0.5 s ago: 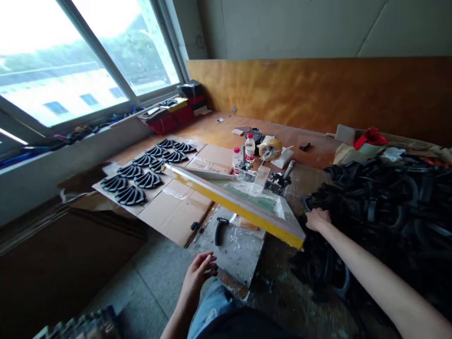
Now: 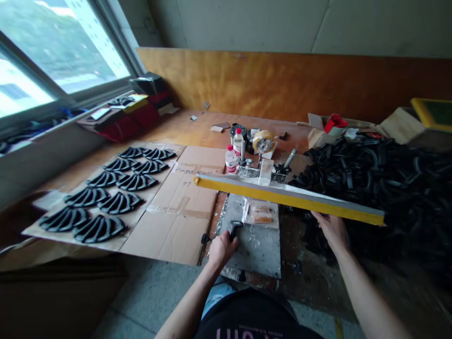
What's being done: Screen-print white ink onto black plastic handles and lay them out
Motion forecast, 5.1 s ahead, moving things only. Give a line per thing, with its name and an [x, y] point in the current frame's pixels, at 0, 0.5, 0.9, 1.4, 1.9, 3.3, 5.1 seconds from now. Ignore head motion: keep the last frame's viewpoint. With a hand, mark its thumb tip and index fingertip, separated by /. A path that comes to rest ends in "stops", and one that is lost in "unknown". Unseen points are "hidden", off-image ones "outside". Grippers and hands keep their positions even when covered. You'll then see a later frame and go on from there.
aluminium screen-printing frame with green mesh: [277, 193] [277, 193] [277, 193] [261, 227] [254, 237] [270, 200] [272, 196]
small wooden squeegee: [266, 171] [266, 171] [266, 171] [266, 171] [265, 194] [267, 176] [267, 176]
curved black plastic handle: [234, 230] [188, 220] [191, 231] stops
curved black plastic handle: [313, 216] [259, 213] [254, 211] hidden hidden [182, 229] [182, 229]
left hand: [235, 237]/[230, 242] [190, 227]/[185, 231] [197, 209]/[196, 207] [215, 199]/[222, 203] [225, 223]/[224, 216] [217, 182]/[224, 179] [214, 183]/[224, 182]
right hand: [311, 210]/[314, 210] [263, 217]/[265, 215] [250, 221]/[248, 206] [298, 200]/[295, 197] [266, 195]/[266, 193] unknown

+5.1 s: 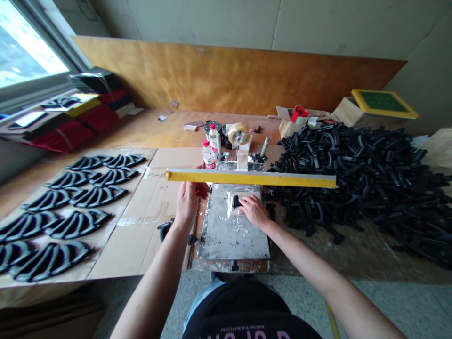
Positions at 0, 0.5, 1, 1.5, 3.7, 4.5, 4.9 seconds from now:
aluminium screen-printing frame with green mesh: [248, 176] [239, 222] [239, 221] [242, 215] hidden [238, 222] [243, 208]
small wooden squeegee: [242, 160] [240, 176] [239, 196] [243, 171] [243, 171] [237, 204] [242, 159]
curved black plastic handle: [239, 202] hidden hidden hidden [154, 237] stops
left hand: [191, 176]/[202, 175] [209, 220]/[205, 212] [208, 220]/[206, 214] [198, 204]/[204, 202] unknown
right hand: [247, 204]/[243, 202] [244, 182]/[242, 175] [244, 202]/[242, 204] [251, 167]/[252, 154] [259, 177]/[260, 166] [242, 207]/[238, 206] [262, 163]/[261, 155]

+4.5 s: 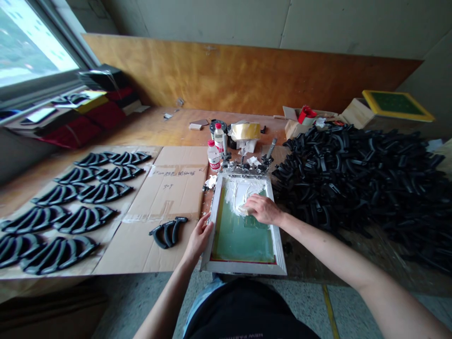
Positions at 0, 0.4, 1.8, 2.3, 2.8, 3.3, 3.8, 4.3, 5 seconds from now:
aluminium screen-printing frame with green mesh: [243, 225] [249, 212] [251, 175] [251, 175] [249, 213] [244, 226] stops
small wooden squeegee: [244, 208] [252, 163] [252, 163] [252, 163] [252, 163] [248, 186] [241, 192] [237, 186] [245, 204]
curved black plastic handle: hidden hidden [292, 209] [246, 204] hidden hidden hidden hidden hidden
left hand: [214, 222]/[211, 215] [196, 198]/[208, 196] unknown
right hand: [247, 209]/[243, 208] [268, 164]/[267, 156] [291, 215]/[293, 212] [252, 207]/[246, 205] [276, 189]/[272, 189] [250, 188]/[250, 187] [248, 194]/[248, 192] [247, 192]/[242, 191] [248, 209]/[245, 209]

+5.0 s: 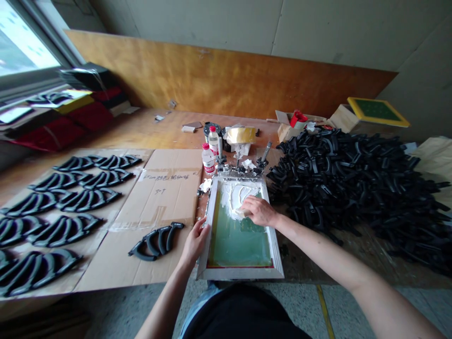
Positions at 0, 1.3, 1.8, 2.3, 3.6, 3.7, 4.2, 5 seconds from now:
aluminium screen-printing frame with green mesh: [240, 229] [248, 179] [248, 179] [245, 217] [244, 230] [245, 221] [250, 176] [250, 176]
small wooden squeegee: [244, 209] [249, 168] [249, 168] [249, 168] [244, 173] [243, 165] stops
curved black plastic handle: hidden [295, 215] [242, 206] hidden hidden hidden [240, 207] [117, 278]
right hand: [244, 212]/[241, 212] [291, 213]/[295, 212] [248, 211]/[244, 208] [270, 192]/[268, 191] [245, 177]/[243, 163] [258, 169]/[258, 160] [247, 213]/[244, 209] [159, 253]/[158, 248]

